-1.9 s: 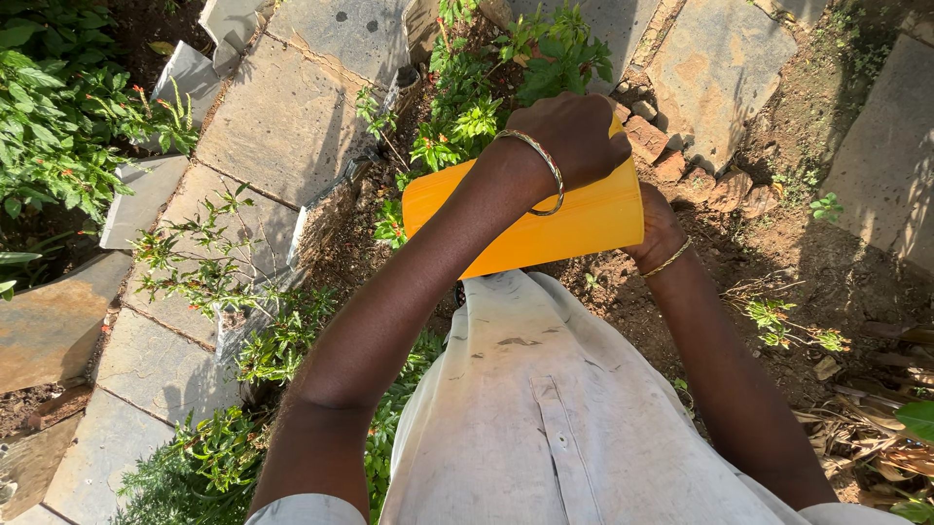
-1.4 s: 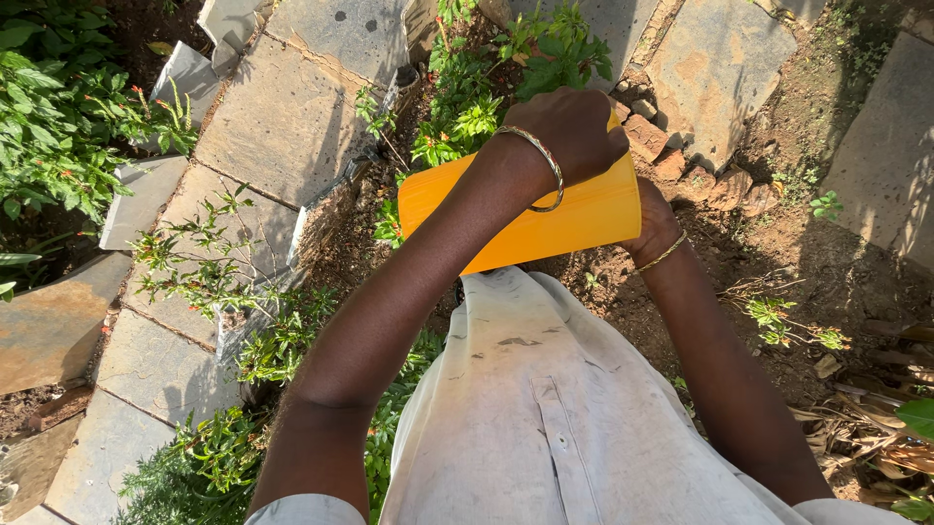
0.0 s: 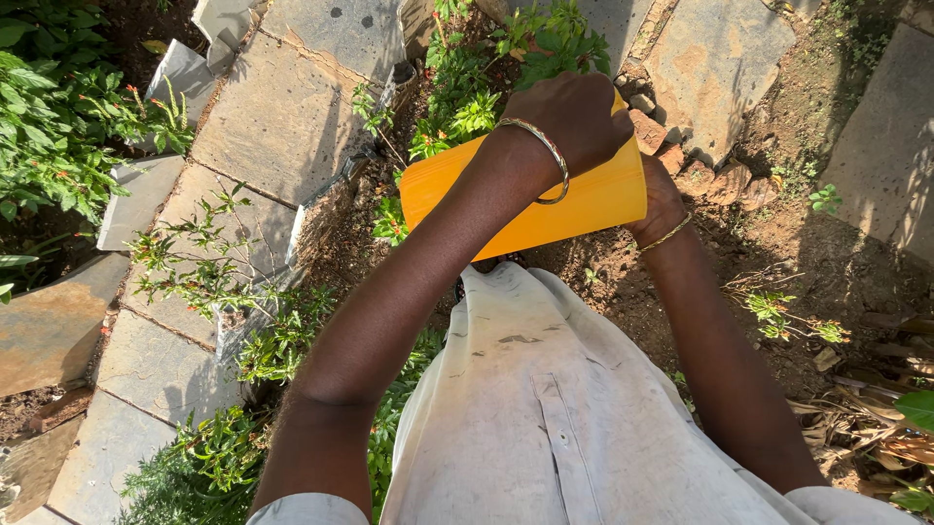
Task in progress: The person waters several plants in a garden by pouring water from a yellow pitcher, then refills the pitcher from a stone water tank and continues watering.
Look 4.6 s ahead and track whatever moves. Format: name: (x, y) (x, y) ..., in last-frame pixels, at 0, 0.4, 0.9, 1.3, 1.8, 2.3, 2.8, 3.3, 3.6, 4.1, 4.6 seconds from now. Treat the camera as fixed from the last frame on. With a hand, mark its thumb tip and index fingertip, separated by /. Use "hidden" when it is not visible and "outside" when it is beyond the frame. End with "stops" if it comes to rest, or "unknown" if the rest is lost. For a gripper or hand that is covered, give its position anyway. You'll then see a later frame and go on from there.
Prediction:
yellow plastic pitcher: (527, 190) (580, 192) (688, 197) (743, 196) (748, 192) (728, 146) (646, 20) outside outside (573, 16) outside
left hand: (627, 121)/(591, 115) (699, 130)/(666, 128) (837, 170)/(816, 161) (901, 182)/(874, 175) (923, 176)/(884, 167) (894, 96)/(831, 95) outside outside outside outside outside
right hand: (619, 149)/(601, 148) (680, 157)/(661, 150) (792, 174)/(763, 153) (849, 186)/(815, 165) (843, 202)/(824, 188) (815, 146)/(797, 148) outside/(695, 1) outside outside outside outside

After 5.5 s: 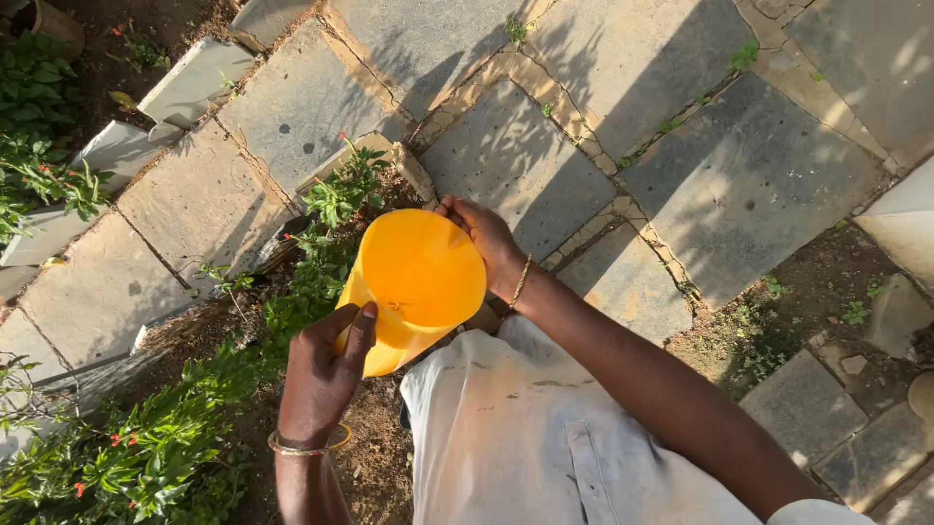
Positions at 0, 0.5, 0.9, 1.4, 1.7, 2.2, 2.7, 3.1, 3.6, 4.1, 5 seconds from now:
yellow plastic pitcher: (407, 290) (540, 163) (641, 37) (835, 16) outside outside outside outside outside outside outside
left hand: (370, 307)/(372, 318) (504, 179)/(498, 189) (583, 51)/(556, 74) outside/(756, 1) outside outside outside outside outside outside outside
right hand: (455, 199)/(447, 209) (600, 93)/(590, 98) outside outside/(928, 13) outside outside outside outside outside outside outside

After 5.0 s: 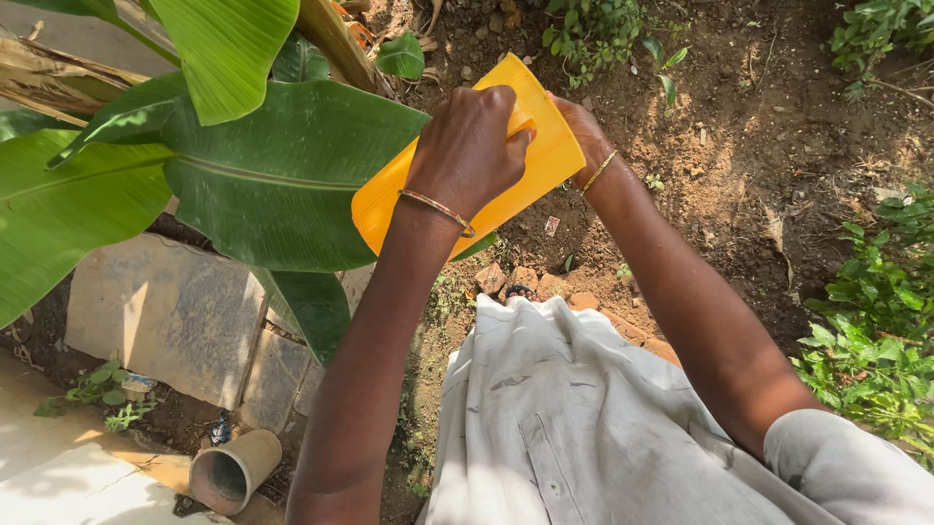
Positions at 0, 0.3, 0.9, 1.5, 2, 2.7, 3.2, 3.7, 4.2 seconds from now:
yellow plastic pitcher: (471, 163) (480, 148) (482, 130) (489, 136) (524, 145) outside (594, 32) (580, 41) outside
left hand: (526, 131)/(500, 124) (537, 120)/(510, 109) (543, 98)/(518, 85) (539, 106)/(515, 94) (585, 99)/(559, 82) outside (600, 8)/(586, 11) outside outside
right hand: (548, 90)/(526, 97) (547, 87)/(527, 87) (555, 77)/(535, 79) (551, 86)/(536, 88) (601, 93)/(577, 88) outside outside outside outside

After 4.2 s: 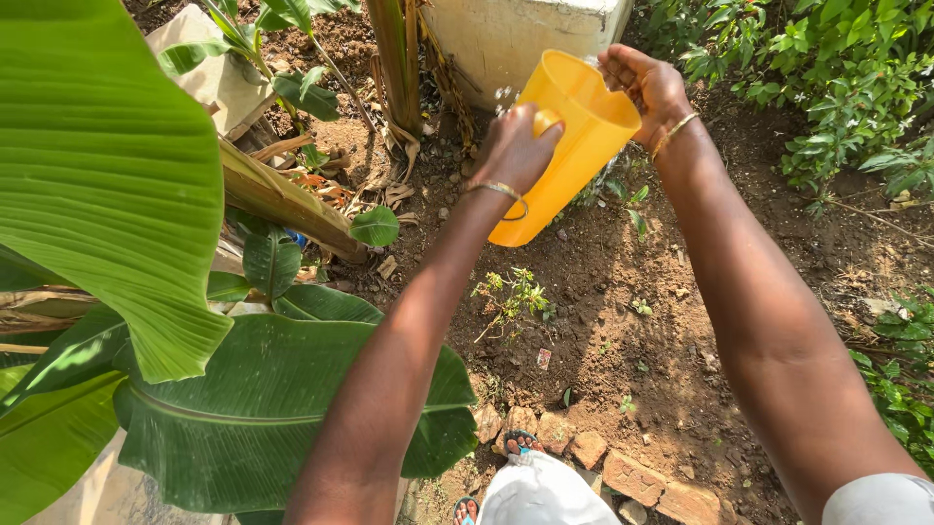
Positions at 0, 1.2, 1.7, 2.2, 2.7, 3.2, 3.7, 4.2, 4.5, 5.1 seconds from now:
yellow plastic pitcher: (560, 143) (577, 302) (585, 241) (577, 244) (583, 305) (549, 356) outside outside outside outside
left hand: (559, 129)/(546, 135) (558, 302)/(549, 298) (573, 174)/(571, 182) (557, 198)/(557, 198) (566, 272)/(561, 259) (521, 338)/(507, 306) outside outside outside outside
right hand: (622, 53)/(609, 58) (627, 230)/(604, 228) (618, 190)/(584, 199) (607, 196)/(604, 198) (611, 254)/(596, 261) (568, 306)/(578, 280) outside/(263, 455) outside outside outside

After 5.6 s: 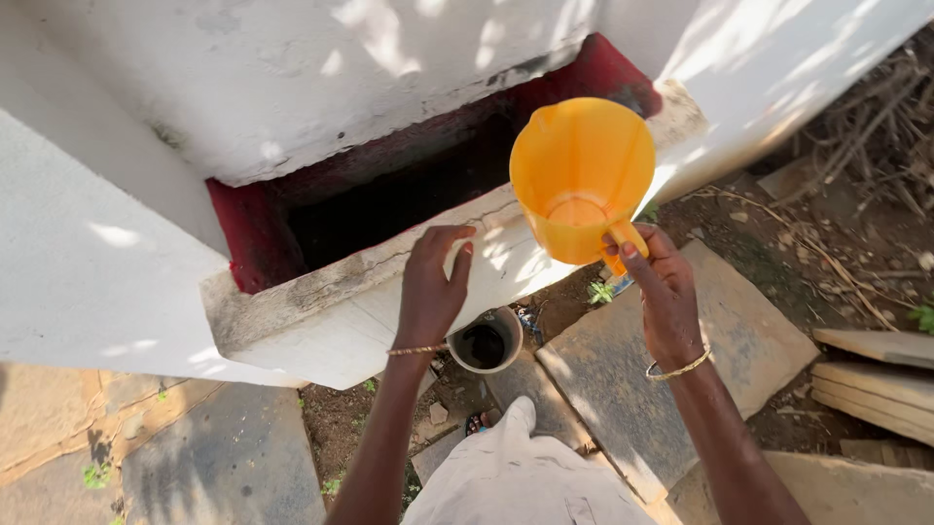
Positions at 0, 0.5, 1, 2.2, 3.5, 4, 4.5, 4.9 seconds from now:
yellow plastic pitcher: (582, 181) (438, 95) (429, 197) (492, 182) (501, 194) (453, 254) (374, 303) (392, 293)
left hand: (469, 246)/(473, 231) (362, 227)/(358, 249) (359, 231)/(370, 253) (371, 252)/(374, 259) unknown
right hand: (628, 244)/(612, 233) (495, 123)/(491, 112) (445, 193)/(444, 186) (497, 210)/(496, 199) (508, 237)/(506, 229) (461, 289)/(457, 279) (407, 289)/(400, 292) (425, 285)/(412, 283)

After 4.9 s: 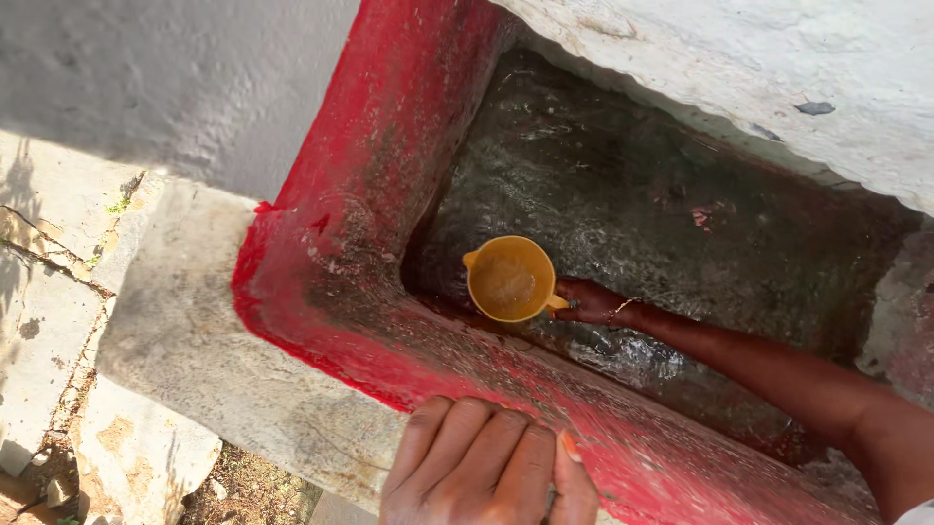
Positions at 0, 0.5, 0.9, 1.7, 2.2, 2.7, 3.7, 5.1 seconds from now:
yellow plastic pitcher: (511, 280) (508, 283) (532, 293) (670, 289) (723, 283) (716, 291) (473, 257) outside
left hand: (552, 452)/(536, 459) (548, 459)/(536, 452) (573, 448)/(530, 441) (544, 289)/(543, 279) (471, 227)/(481, 217) (476, 261)/(475, 258) (462, 216)/(453, 212) unknown
right hand: (551, 319)/(542, 294) (540, 315)/(541, 304) (569, 325)/(559, 309) (710, 288)/(719, 302) (729, 316)/(752, 314) (663, 337)/(697, 345) (524, 275)/(515, 297) outside

